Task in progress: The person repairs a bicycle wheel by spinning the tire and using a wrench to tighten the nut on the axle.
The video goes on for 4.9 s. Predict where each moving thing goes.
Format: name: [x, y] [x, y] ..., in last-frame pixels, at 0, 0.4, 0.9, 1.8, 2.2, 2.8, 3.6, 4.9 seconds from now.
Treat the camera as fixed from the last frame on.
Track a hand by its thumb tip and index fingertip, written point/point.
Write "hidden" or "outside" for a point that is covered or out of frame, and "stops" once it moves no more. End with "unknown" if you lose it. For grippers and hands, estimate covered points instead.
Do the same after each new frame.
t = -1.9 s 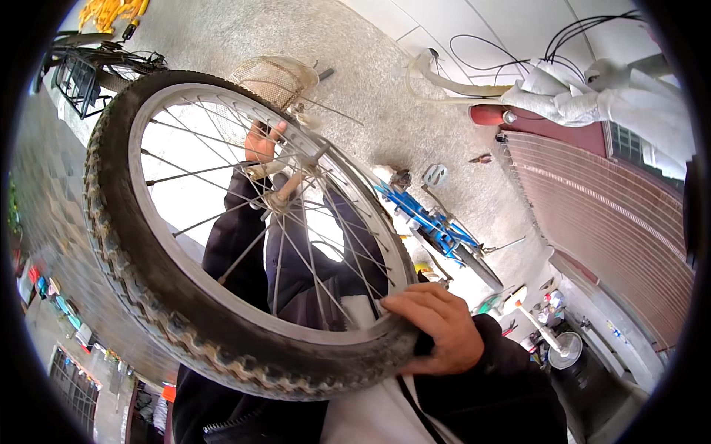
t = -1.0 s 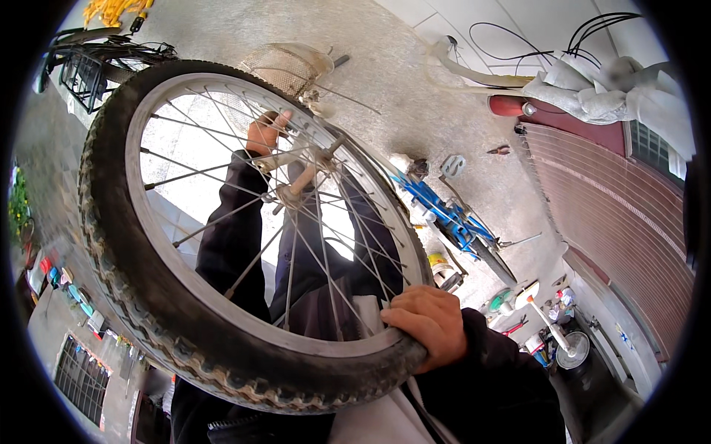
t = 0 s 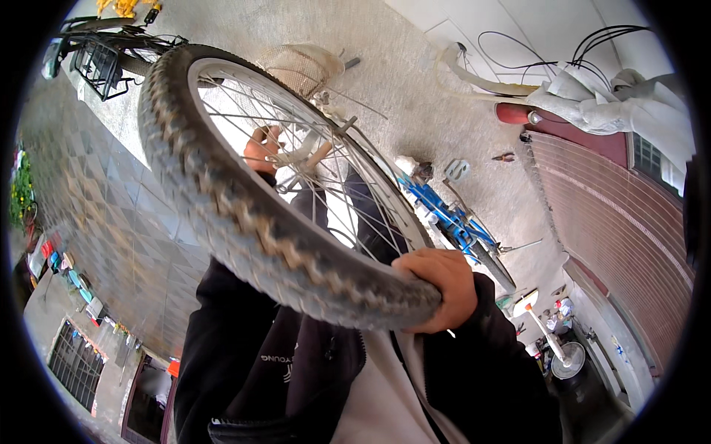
spoked bicycle wheel with knobby tire: [315, 157] [307, 164] [310, 162] [314, 145] [315, 148] [314, 147] [313, 141] [312, 159]
left hand: [275, 128]/[273, 129] [263, 160]/[263, 152] [265, 145]/[276, 136] [283, 187]/[270, 156] [298, 191]/[282, 178] [295, 192]/[296, 181] [280, 179]/[280, 170] [258, 176]/[268, 154]
right hand: [398, 313]/[402, 263] [378, 302]/[384, 261] [370, 308]/[371, 263] [376, 331]/[369, 263] [385, 336]/[375, 263] [398, 321]/[395, 253] [376, 319]/[373, 249] [394, 293]/[393, 231]

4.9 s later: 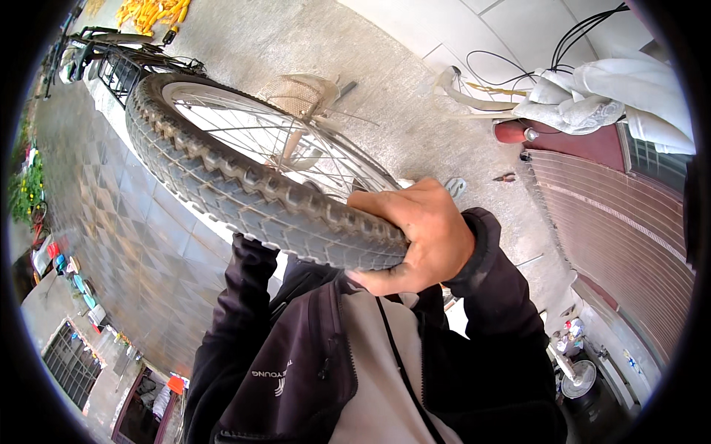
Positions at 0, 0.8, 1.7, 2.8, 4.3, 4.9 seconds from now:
spoked bicycle wheel with knobby tire: [289, 150] [292, 145] [191, 214] [234, 172] [298, 138] [298, 138]
left hand: [260, 183]/[270, 167] [260, 175]/[278, 166] [275, 164]/[293, 151] [292, 162]/[302, 150] [272, 201]/[276, 194] [265, 228]/[270, 227]
right hand: [358, 265]/[352, 207] [358, 276]/[353, 208] [333, 248]/[381, 139] [430, 117]/[414, 116] [439, 183]/[443, 172] [458, 180]/[454, 179]

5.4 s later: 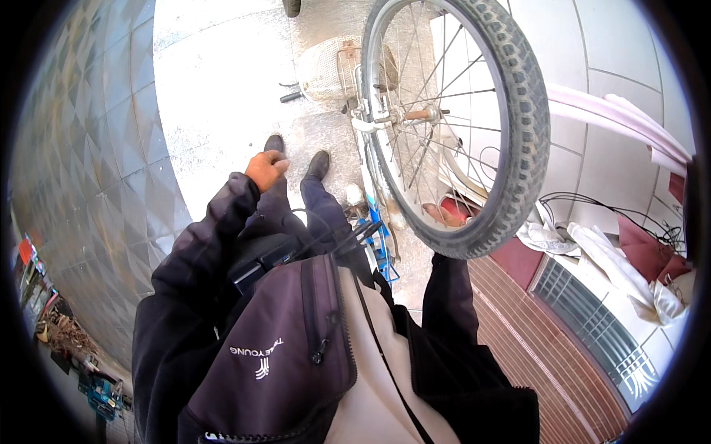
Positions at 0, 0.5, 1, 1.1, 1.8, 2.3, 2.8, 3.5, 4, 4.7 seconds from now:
left hand: [285, 162]/[286, 162] [349, 144]/[348, 144] [358, 121]/[360, 131] [358, 110]/[357, 122] [359, 100]/[358, 112] [363, 101]/[365, 113] [374, 103]/[374, 115] [367, 103]/[368, 116] [370, 103]/[368, 116] [367, 103]/[350, 89]
right hand: [430, 208]/[424, 209] [425, 205]/[420, 206] [423, 198]/[420, 199] [426, 193]/[423, 193] [458, 122]/[454, 120] [462, 113]/[457, 112] [464, 106]/[456, 107] [450, 119]/[447, 110] [444, 130]/[448, 106] [438, 135]/[444, 110]

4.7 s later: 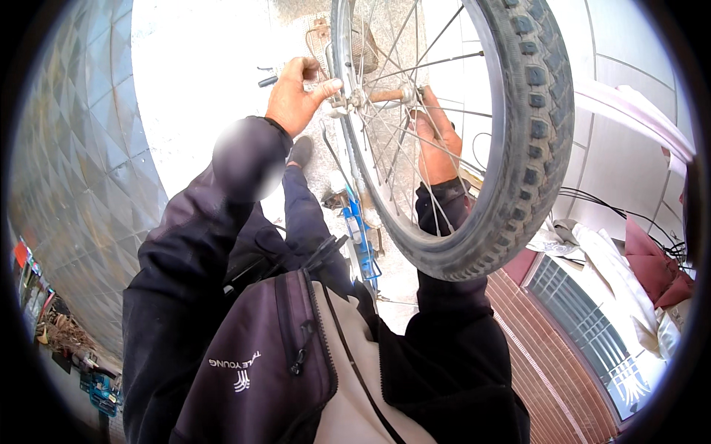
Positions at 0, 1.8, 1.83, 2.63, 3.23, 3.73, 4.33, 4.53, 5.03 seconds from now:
spoked bicycle wheel with knobby tire: [386, 95] [385, 97] [384, 96] [393, 95] [392, 90] [398, 95] [401, 96] [402, 94] [387, 81]
left hand: [335, 83]/[318, 69] [343, 41]/[350, 41] [343, 42]/[352, 43] [245, 101]/[251, 114] [210, 160]/[217, 171] [258, 127]/[262, 114] [324, 110]/[337, 91] [322, 118]/[330, 97] [253, 135]/[254, 121]
right hand: [421, 121]/[429, 92] [423, 121]/[425, 100] [424, 121]/[425, 101] [422, 120]/[434, 95] [421, 121]/[433, 95] [434, 106]/[435, 94] [415, 116]/[407, 111] [415, 114]/[408, 112] [458, 184]/[456, 174]

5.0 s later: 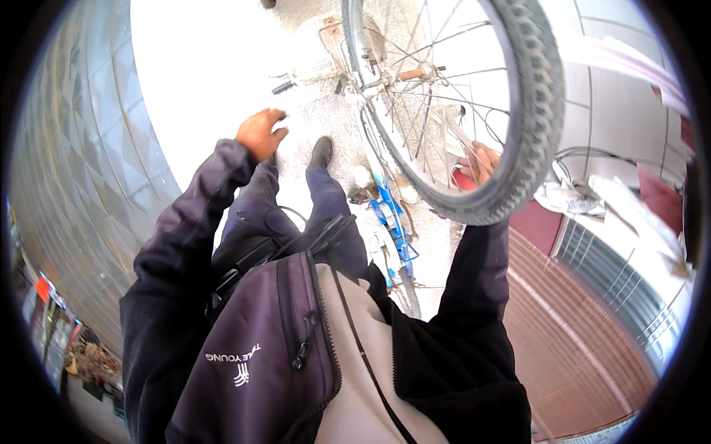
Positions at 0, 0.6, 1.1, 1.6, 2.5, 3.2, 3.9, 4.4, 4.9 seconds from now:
left hand: [284, 131]/[283, 118] [192, 181]/[193, 182] [208, 173]/[208, 170] [183, 156]/[188, 146] [198, 208]/[191, 187] [200, 219]/[195, 199] [199, 213]/[199, 197] [205, 212]/[205, 196] [206, 214]/[205, 198]
right hand: [480, 151]/[476, 143] [349, 255]/[348, 254] [352, 261]/[349, 258] [276, 288]/[275, 285] [256, 279]/[252, 277] [258, 239]/[255, 239] [273, 192]/[273, 194] [274, 188]/[276, 192] [284, 177]/[284, 178]

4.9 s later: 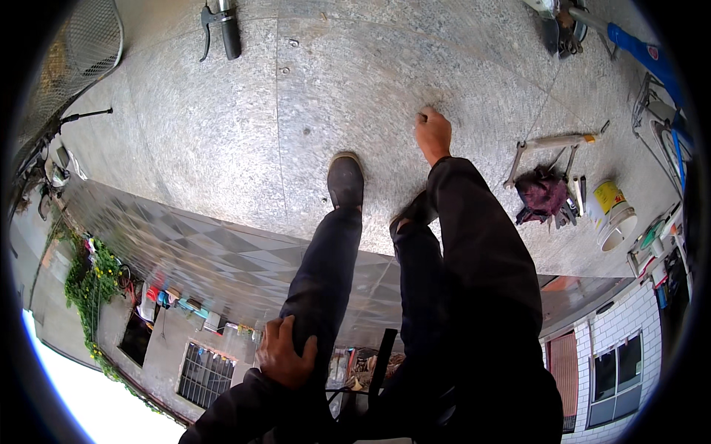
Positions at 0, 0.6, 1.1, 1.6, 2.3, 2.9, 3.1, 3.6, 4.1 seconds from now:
small metal washer: [284, 70] [284, 70] [284, 70] [300, 69] hidden hidden hidden hidden hidden
left hand: [311, 341]/[291, 319] [310, 347]/[290, 326] [305, 348]/[284, 327] [305, 348]/[285, 328] [350, 358]/[332, 340] unknown
right hand: [416, 114]/[419, 114] [309, 57]/[308, 41] [314, 59]/[311, 53] [315, 79]/[314, 77] [398, 352]/[400, 343] unknown

